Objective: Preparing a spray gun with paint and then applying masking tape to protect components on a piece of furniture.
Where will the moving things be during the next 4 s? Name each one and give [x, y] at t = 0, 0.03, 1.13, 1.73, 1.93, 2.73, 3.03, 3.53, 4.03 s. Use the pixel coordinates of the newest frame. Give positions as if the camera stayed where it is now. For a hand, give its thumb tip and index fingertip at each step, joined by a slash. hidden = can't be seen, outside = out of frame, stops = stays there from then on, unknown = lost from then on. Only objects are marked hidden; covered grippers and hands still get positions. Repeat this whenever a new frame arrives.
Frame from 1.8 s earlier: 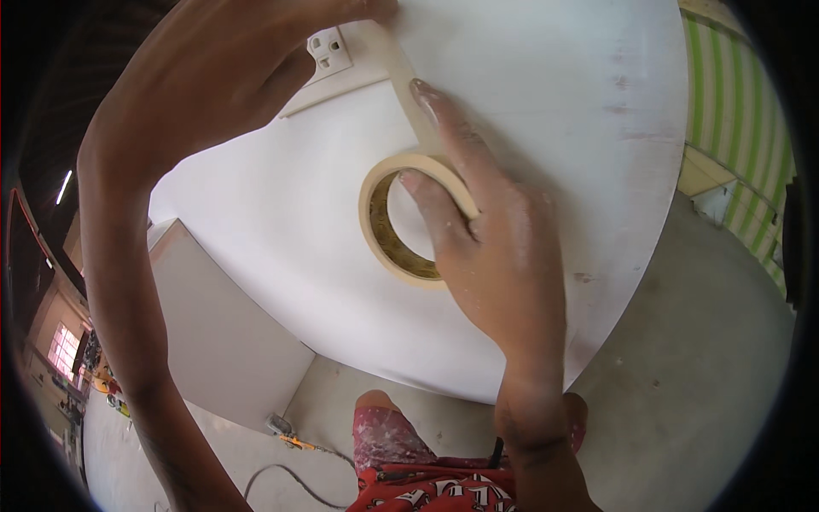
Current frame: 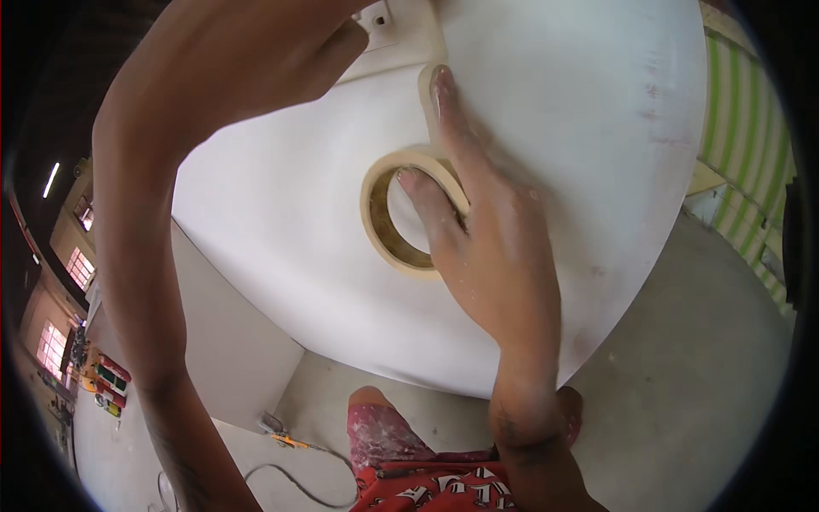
roll of beige masking tape: [417, 212] [399, 217] [248, 133] hidden hidden hidden [238, 65] [210, 51] [230, 19]
left hand: [334, 18]/outside [326, 19]/outside [277, 204]/[238, 202] [237, 133]/[224, 158] [229, 126]/[217, 159] [213, 99]/[209, 135] [232, 85]/[219, 90] [221, 73]/[193, 73] [249, 125]/[228, 99]

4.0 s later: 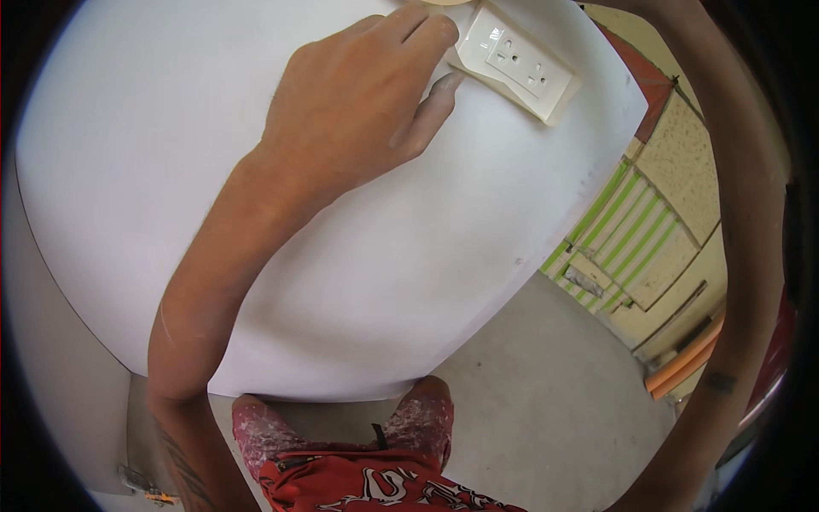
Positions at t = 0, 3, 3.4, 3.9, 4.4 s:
roll of beige masking tape: [447, 3] hidden hidden hidden outside

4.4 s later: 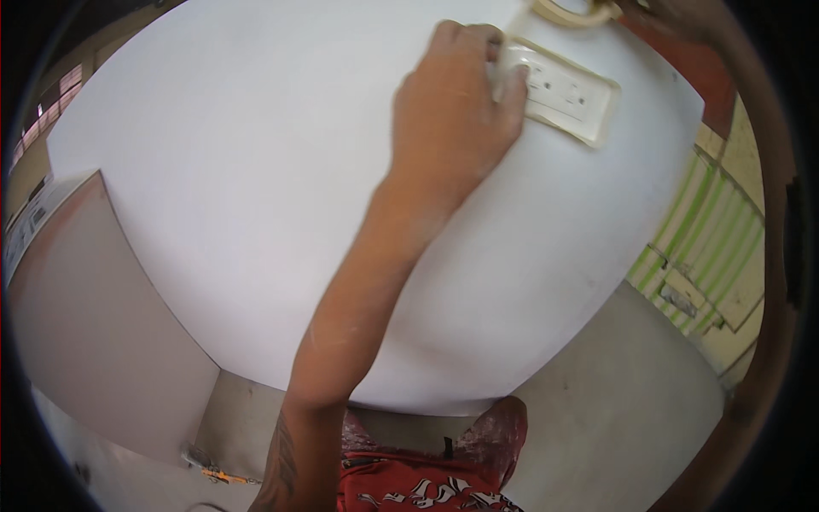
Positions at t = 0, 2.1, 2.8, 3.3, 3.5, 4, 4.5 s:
roll of beige masking tape: [576, 8] hidden hidden [627, 58] [637, 74] [650, 95] [634, 135]
left hand: [517, 73]/[490, 44] [540, 79]/[542, 81] [533, 81]/[534, 84] [524, 66]/[508, 43] [543, 73]/[534, 45] [530, 71]/[527, 42] [530, 65]/[529, 41]

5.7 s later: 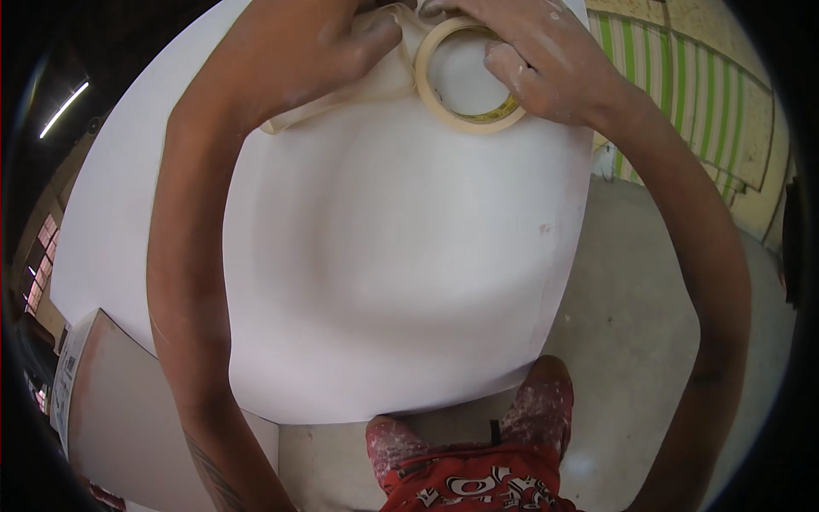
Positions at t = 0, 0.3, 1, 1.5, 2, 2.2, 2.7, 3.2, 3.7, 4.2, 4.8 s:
roll of beige masking tape: [472, 74] [476, 74] [481, 56] [486, 54] [479, 64] [478, 74] [588, 169] [588, 190] [587, 201] [603, 208] [611, 216]
left hand: [388, 29]/[395, 2] [388, 19]/[392, 1] [395, 7]/[378, 5] [401, 4]/outside outside [382, 0]/outside [396, 25]/[380, 12] [368, 26]/[386, 12] [394, 12]/[374, 11] [376, 68]/[377, 32] [385, 74]/[381, 62]
right hand: [489, 47]/[443, 5] [437, 42]/[447, 12] [446, 2]/outside outside outside outside [584, 98]/[576, 105] [582, 121]/[575, 128] [585, 131]/[581, 137] [609, 145]/[599, 151] [615, 161]/[608, 165]

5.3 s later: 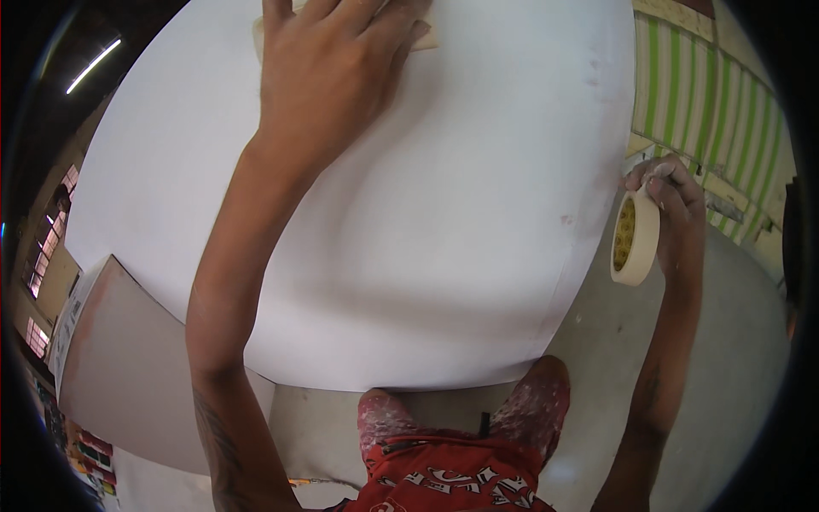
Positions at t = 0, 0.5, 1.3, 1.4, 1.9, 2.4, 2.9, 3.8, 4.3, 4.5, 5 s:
roll of beige masking tape: [633, 237] [641, 265] [467, 46] [471, 47] [503, 82] [507, 76] [513, 86] [518, 219] [454, 240] [428, 248] [480, 139]
left hand: [408, 31]/outside [233, 61]/[241, 25] [281, 20]/[287, 8] [282, 19]/[287, 9] [270, 2]/outside [297, 71]/[286, 63] [302, 52]/[275, 20] [448, 245]/[449, 185] [484, 244]/[451, 220] [467, 227]/[450, 213] [373, 99]/[380, 87]
right hand: [653, 183]/[648, 184] [635, 185]/[637, 188] outside outside [432, 4]/outside [449, 4]/outside [460, 20]/outside [543, 20]/outside [405, 355]/[428, 103] [394, 349]/[403, 149] [491, 140]/[445, 26]

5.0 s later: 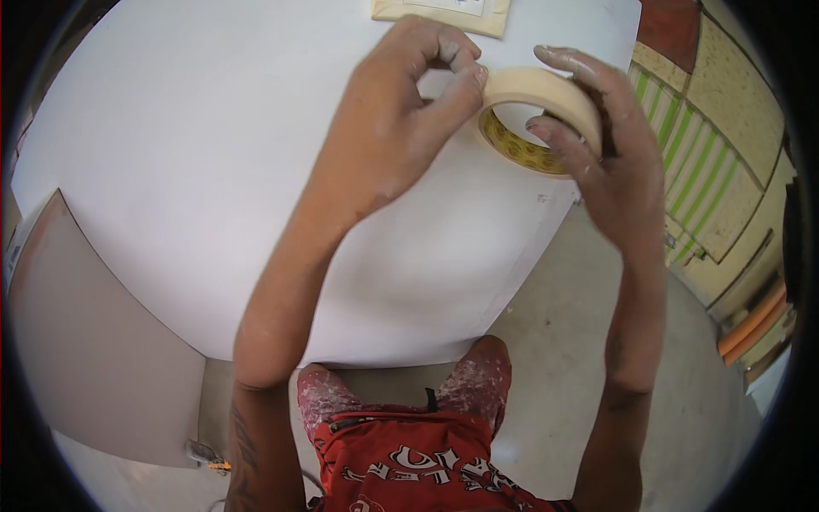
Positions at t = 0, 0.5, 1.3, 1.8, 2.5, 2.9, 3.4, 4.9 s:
roll of beige masking tape: [539, 120] [557, 43] [555, 11] [552, 13] [557, 19] [563, 37] [580, 38] [588, 163]
left hand: [471, 69]/[463, 62] outside outside outside [400, 14]/outside outside outside outside
right hand: [540, 123]/[549, 49] [535, 24]/outside [538, 9]/outside [533, 11]/outside [544, 14]/outside outside outside [583, 96]/[589, 91]

